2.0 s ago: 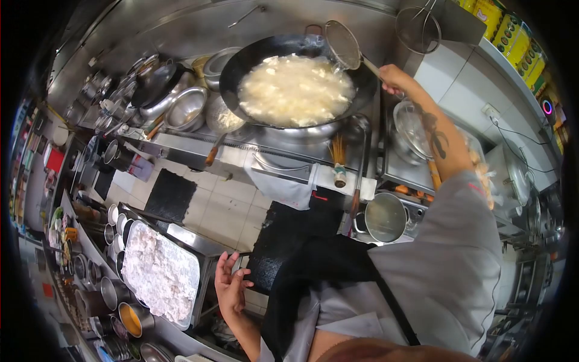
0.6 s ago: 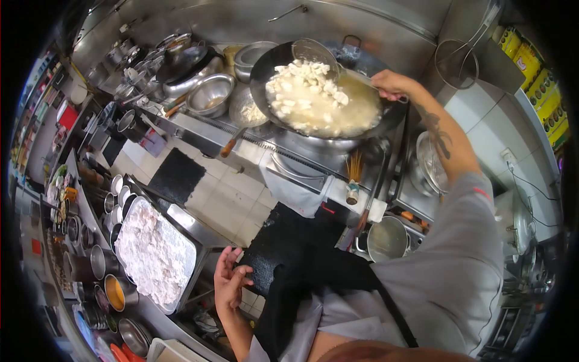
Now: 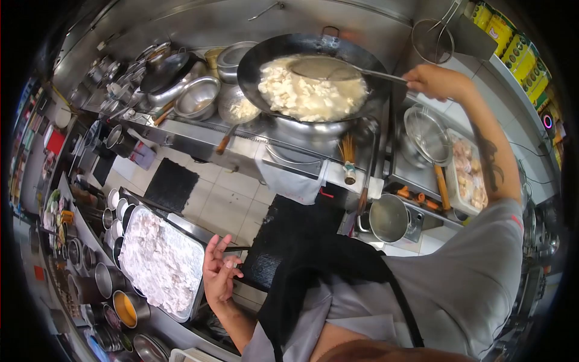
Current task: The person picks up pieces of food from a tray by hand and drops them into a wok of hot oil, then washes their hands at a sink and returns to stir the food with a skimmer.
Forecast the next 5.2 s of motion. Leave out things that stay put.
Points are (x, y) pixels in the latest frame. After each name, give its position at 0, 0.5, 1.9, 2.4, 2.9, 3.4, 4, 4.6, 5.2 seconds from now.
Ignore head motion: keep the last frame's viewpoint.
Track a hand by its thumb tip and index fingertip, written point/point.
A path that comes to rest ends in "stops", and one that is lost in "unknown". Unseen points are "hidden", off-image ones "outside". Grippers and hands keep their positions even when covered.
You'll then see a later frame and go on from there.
long-handled wire mesh skimmer: (333, 70) (346, 89) (283, 67) (321, 62) (318, 79) (315, 83) (340, 81) (331, 74) (343, 86)
left hand: (233, 262)/(218, 237) (243, 255)/(230, 228) (245, 275)/(227, 253) (244, 263)/(229, 237) (245, 257)/(229, 228) (242, 263)/(226, 236) (244, 252)/(229, 224) (243, 255)/(229, 228) (243, 255)/(228, 230)
right hand: (414, 84)/(409, 83) (389, 113)/(389, 114) (322, 71)/(325, 77) (394, 82)/(386, 86) (366, 102)/(370, 109) (384, 94)/(391, 102) (418, 104)/(412, 97) (406, 83)/(398, 74) (406, 94)/(404, 90)

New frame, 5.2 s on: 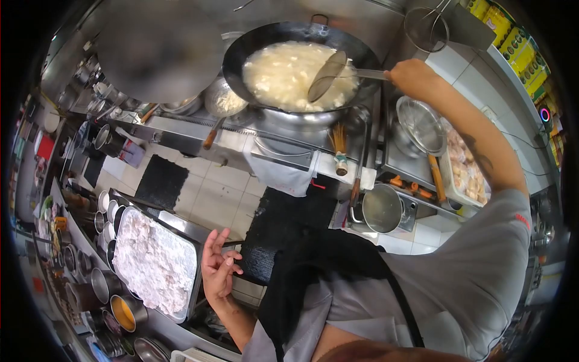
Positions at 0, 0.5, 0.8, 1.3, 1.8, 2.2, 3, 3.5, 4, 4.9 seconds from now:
long-handled wire mesh skimmer: (332, 75) (337, 72) (324, 70) (295, 67) (295, 72) (307, 82) (304, 82) (304, 73) (296, 53) (290, 62)
right hand: (400, 83)/(398, 79) (406, 91)/(402, 87) (373, 90)/(373, 88) (342, 89)/(343, 96) (359, 93)/(355, 97) (383, 101)/(376, 103) (373, 105)/(366, 109) (384, 103)/(375, 106) (351, 88)/(350, 87) (341, 82)/(345, 88)

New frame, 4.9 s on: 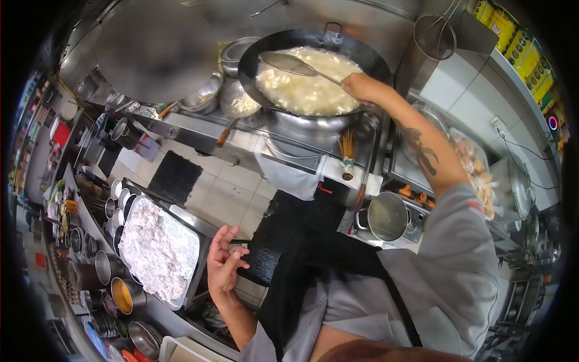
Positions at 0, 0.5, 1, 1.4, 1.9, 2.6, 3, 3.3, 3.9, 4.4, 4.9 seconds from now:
long-handled wire mesh skimmer: (298, 67) (297, 65) (293, 68) (298, 74) (304, 63) (299, 82) (285, 68) (280, 60) (279, 61) (276, 60) (296, 65)
left hand: (240, 252)/(227, 227) (239, 258)/(225, 232) (239, 255)/(226, 228) (236, 251)/(224, 222) (235, 248)/(224, 218) (234, 253)/(221, 224) (231, 261)/(218, 230) (229, 261)/(216, 230) (230, 270)/(216, 238) (236, 256)/(226, 221) (239, 258)/(227, 223)
right hand: (345, 86)/(349, 93) (340, 88)/(338, 94) (344, 90)/(343, 96) (362, 96)/(362, 103) (384, 91)/(376, 91) (362, 94)/(361, 93) (335, 88)/(332, 91) (332, 83)/(329, 86) (317, 81)/(320, 87) (321, 84)/(320, 91) (340, 96)/(336, 100)

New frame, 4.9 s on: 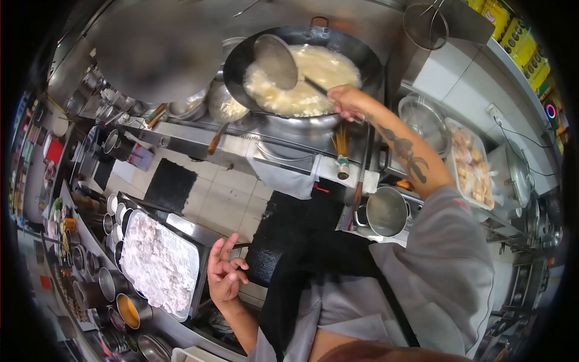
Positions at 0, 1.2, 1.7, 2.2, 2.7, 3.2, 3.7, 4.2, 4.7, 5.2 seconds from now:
long-handled wire mesh skimmer: (281, 66) (303, 43) (309, 49) (317, 57) (352, 35) (356, 59) (301, 45) (294, 44) (294, 49) (281, 41)
left hand: (237, 273)/(222, 238) (256, 266)/(245, 260) (261, 250)/(253, 241) (255, 252)/(245, 244) (260, 259)/(249, 251) (256, 259)/(247, 251) (259, 269)/(248, 264) (262, 253)/(254, 244) (260, 243)/(253, 234) (256, 257)/(248, 249)
right hand: (330, 95)/(326, 99) (339, 65)/(339, 68) (362, 68)/(363, 70) (357, 73)/(359, 75) (380, 56)/(380, 63) (381, 76)/(380, 79) (323, 59)/(321, 65) (356, 52)/(354, 57) (368, 66)/(364, 64) (325, 52)/(331, 58)

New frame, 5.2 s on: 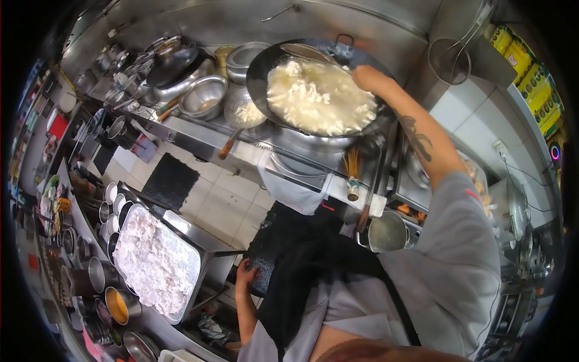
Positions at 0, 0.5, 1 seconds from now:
long-handled wire mesh skimmer: (315, 56) (328, 68) (312, 59)
right hand: (356, 75)/(361, 82) (363, 86)/(363, 92) (332, 75)/(330, 82)

